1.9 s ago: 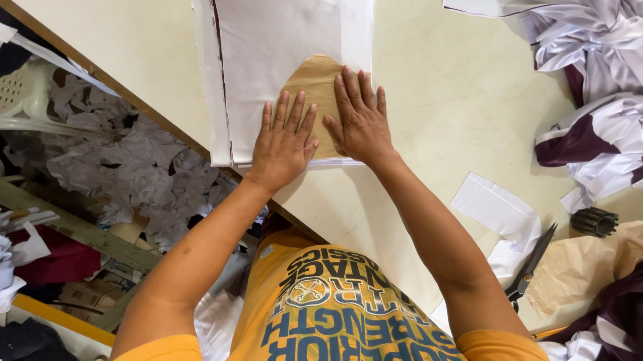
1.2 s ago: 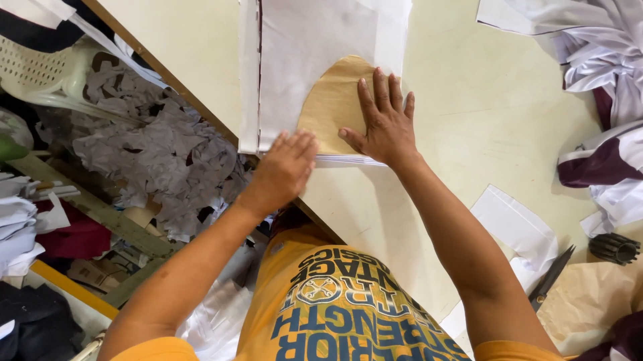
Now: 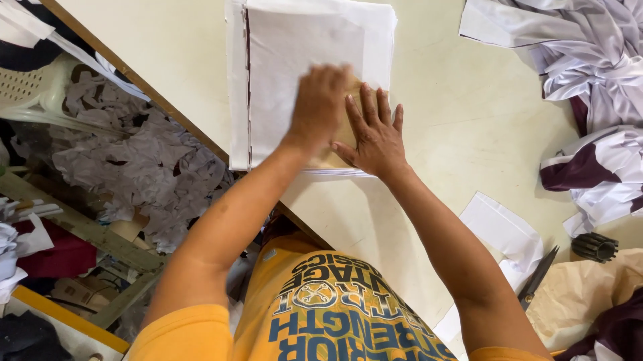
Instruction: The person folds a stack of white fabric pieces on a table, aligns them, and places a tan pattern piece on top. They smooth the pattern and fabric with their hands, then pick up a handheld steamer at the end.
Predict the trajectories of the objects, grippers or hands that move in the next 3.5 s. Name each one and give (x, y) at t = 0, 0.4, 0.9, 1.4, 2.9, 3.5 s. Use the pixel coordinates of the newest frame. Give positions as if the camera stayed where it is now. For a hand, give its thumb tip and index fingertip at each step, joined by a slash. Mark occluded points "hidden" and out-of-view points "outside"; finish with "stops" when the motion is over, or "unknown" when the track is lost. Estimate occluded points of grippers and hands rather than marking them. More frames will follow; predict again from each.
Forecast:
left hand: (342, 93)/(353, 78) (363, 136)/(352, 94) (360, 137)/(358, 96) (356, 131)/(348, 88) (182, 123)/(187, 114) (182, 100)/(190, 94)
right hand: (332, 144)/(349, 95) (346, 150)/(355, 93) (449, 199)/(479, 178) (569, 231)/(597, 225) (381, 155)/(398, 133) (421, 155)/(443, 136)

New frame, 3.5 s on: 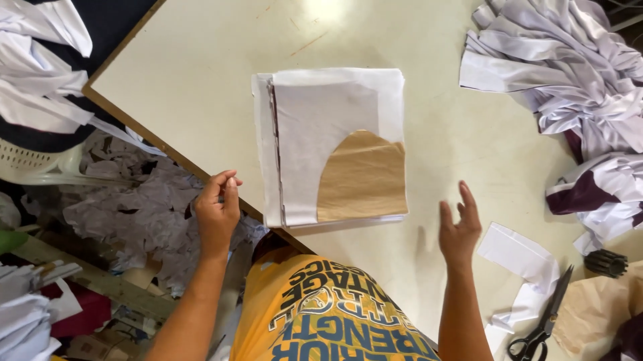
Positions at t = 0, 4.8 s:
left hand: (230, 181)/(236, 173) (378, 244)/(371, 252)
right hand: (444, 203)/(463, 186) (590, 159)/(613, 149)

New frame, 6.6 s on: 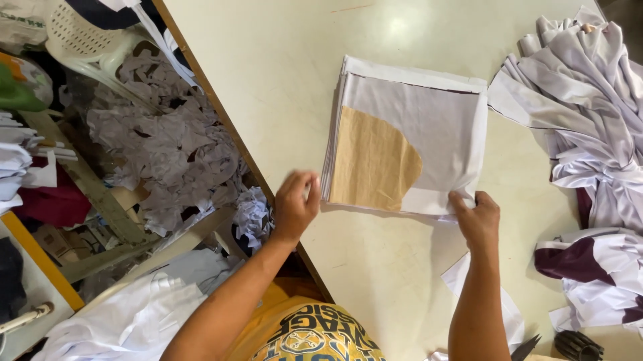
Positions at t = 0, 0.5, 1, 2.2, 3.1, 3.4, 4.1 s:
left hand: (322, 182)/(321, 184) (355, 153)/(354, 121) (353, 154)/(353, 119) (324, 108)/(322, 108) (346, 89)/(337, 94) (340, 92)/(334, 97) (331, 127)/(330, 125)
right hand: (453, 199)/(464, 204) (441, 179)/(464, 162) (389, 173)/(407, 146) (328, 217)/(325, 213) (336, 198)/(327, 204) (330, 203)/(325, 207) (329, 200)/(323, 206)

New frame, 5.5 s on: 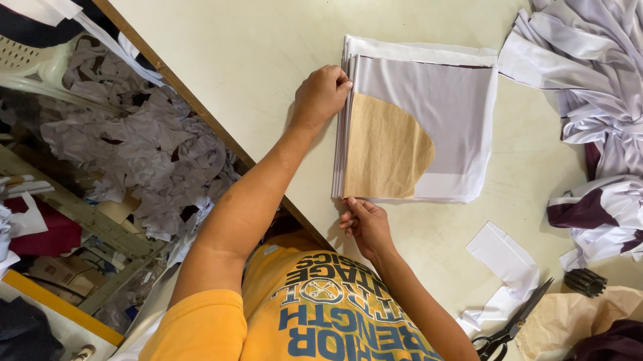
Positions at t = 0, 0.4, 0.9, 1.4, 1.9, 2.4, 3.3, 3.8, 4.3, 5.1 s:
left hand: (345, 84)/(342, 90) (364, 154)/(375, 135) (405, 170)/(411, 141) (404, 171)/(412, 141) (404, 171)/(408, 134) (407, 179)/(413, 142) (406, 178)/(410, 135) (378, 157)/(371, 111) (412, 169)/(421, 140) (411, 177)/(420, 142)
right hand: (350, 199)/(342, 202) (432, 195)/(426, 196) (445, 184)/(444, 178) (423, 147)/(431, 140) (425, 146)/(434, 141) (427, 148)/(438, 142) (415, 175)/(421, 151) (412, 174)/(417, 151) (412, 173)/(416, 151) (421, 166)/(428, 142)

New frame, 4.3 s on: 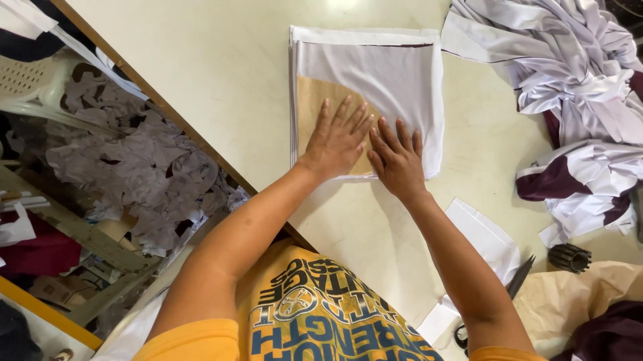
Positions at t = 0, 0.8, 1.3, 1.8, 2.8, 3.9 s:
left hand: (364, 145)/(371, 117) (365, 153)/(370, 118) (363, 154)/(368, 117) (363, 153)/(368, 117) (363, 152)/(361, 114) (352, 136)/(354, 99)
right hand: (369, 152)/(370, 130) (375, 143)/(378, 118) (378, 126)/(388, 122) (383, 124)/(392, 118) (367, 146)/(372, 118) (367, 146)/(372, 118)

